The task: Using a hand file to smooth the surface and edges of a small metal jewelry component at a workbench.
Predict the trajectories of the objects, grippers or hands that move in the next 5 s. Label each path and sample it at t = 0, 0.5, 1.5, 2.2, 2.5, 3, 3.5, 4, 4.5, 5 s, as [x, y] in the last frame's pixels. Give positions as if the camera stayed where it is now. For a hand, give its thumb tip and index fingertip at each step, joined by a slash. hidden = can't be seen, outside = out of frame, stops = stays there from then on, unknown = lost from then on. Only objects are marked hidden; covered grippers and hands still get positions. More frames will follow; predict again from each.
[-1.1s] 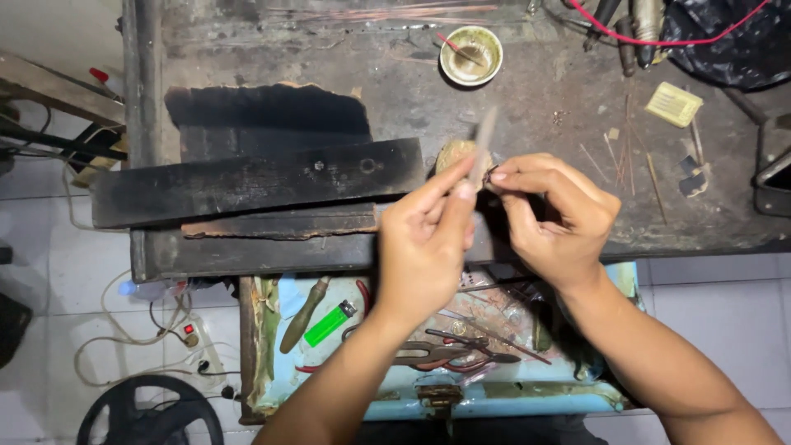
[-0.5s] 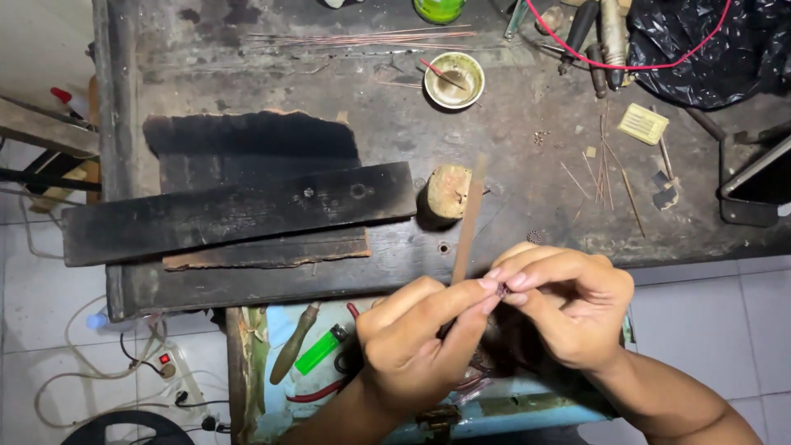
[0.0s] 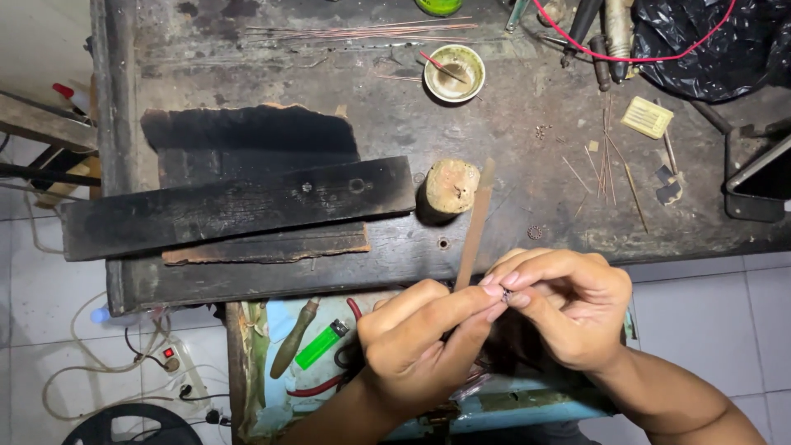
flat metal hand file: [473, 237] [472, 239] [475, 241] [471, 243] [471, 246] [473, 251] [474, 254] [471, 247] [468, 242] [427, 353]
small metal jewelry component: [507, 295] [505, 297] [510, 302] [508, 298] [508, 300] [510, 300] [507, 296] [510, 299] [505, 294] [525, 286]
left hand: [493, 305]/[492, 289] [501, 307]/[491, 295] [500, 301]/[496, 293] [497, 302]/[493, 294] [491, 304]/[494, 297] [494, 305]/[496, 300] [484, 304]/[496, 302] [494, 300]/[494, 295] [496, 299]/[492, 288] [424, 399]/[412, 355]
right hand: [512, 293]/[511, 286] [513, 294]/[502, 289] [517, 304]/[517, 299] [515, 298]/[520, 295] [515, 297]/[514, 291] [513, 297]/[509, 291] [511, 294]/[505, 289] [511, 304]/[513, 284] [512, 302]/[513, 290] [525, 288]/[538, 285]

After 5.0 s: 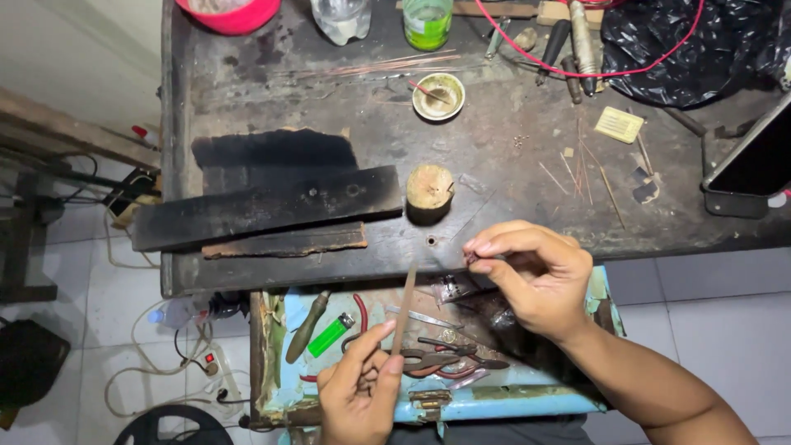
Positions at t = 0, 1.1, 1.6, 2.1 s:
flat metal hand file: [402, 321] [416, 306] [401, 347] [349, 343]
small metal jewelry component: [471, 257] [465, 236] [470, 240] [530, 289]
left hand: [397, 359]/[389, 322] [408, 340]/[410, 313] [404, 367]/[407, 345] [348, 354]/[341, 346]
right hand: [472, 258]/[481, 255] [465, 241]/[480, 238] [473, 246]/[484, 226] [538, 290]/[540, 272]

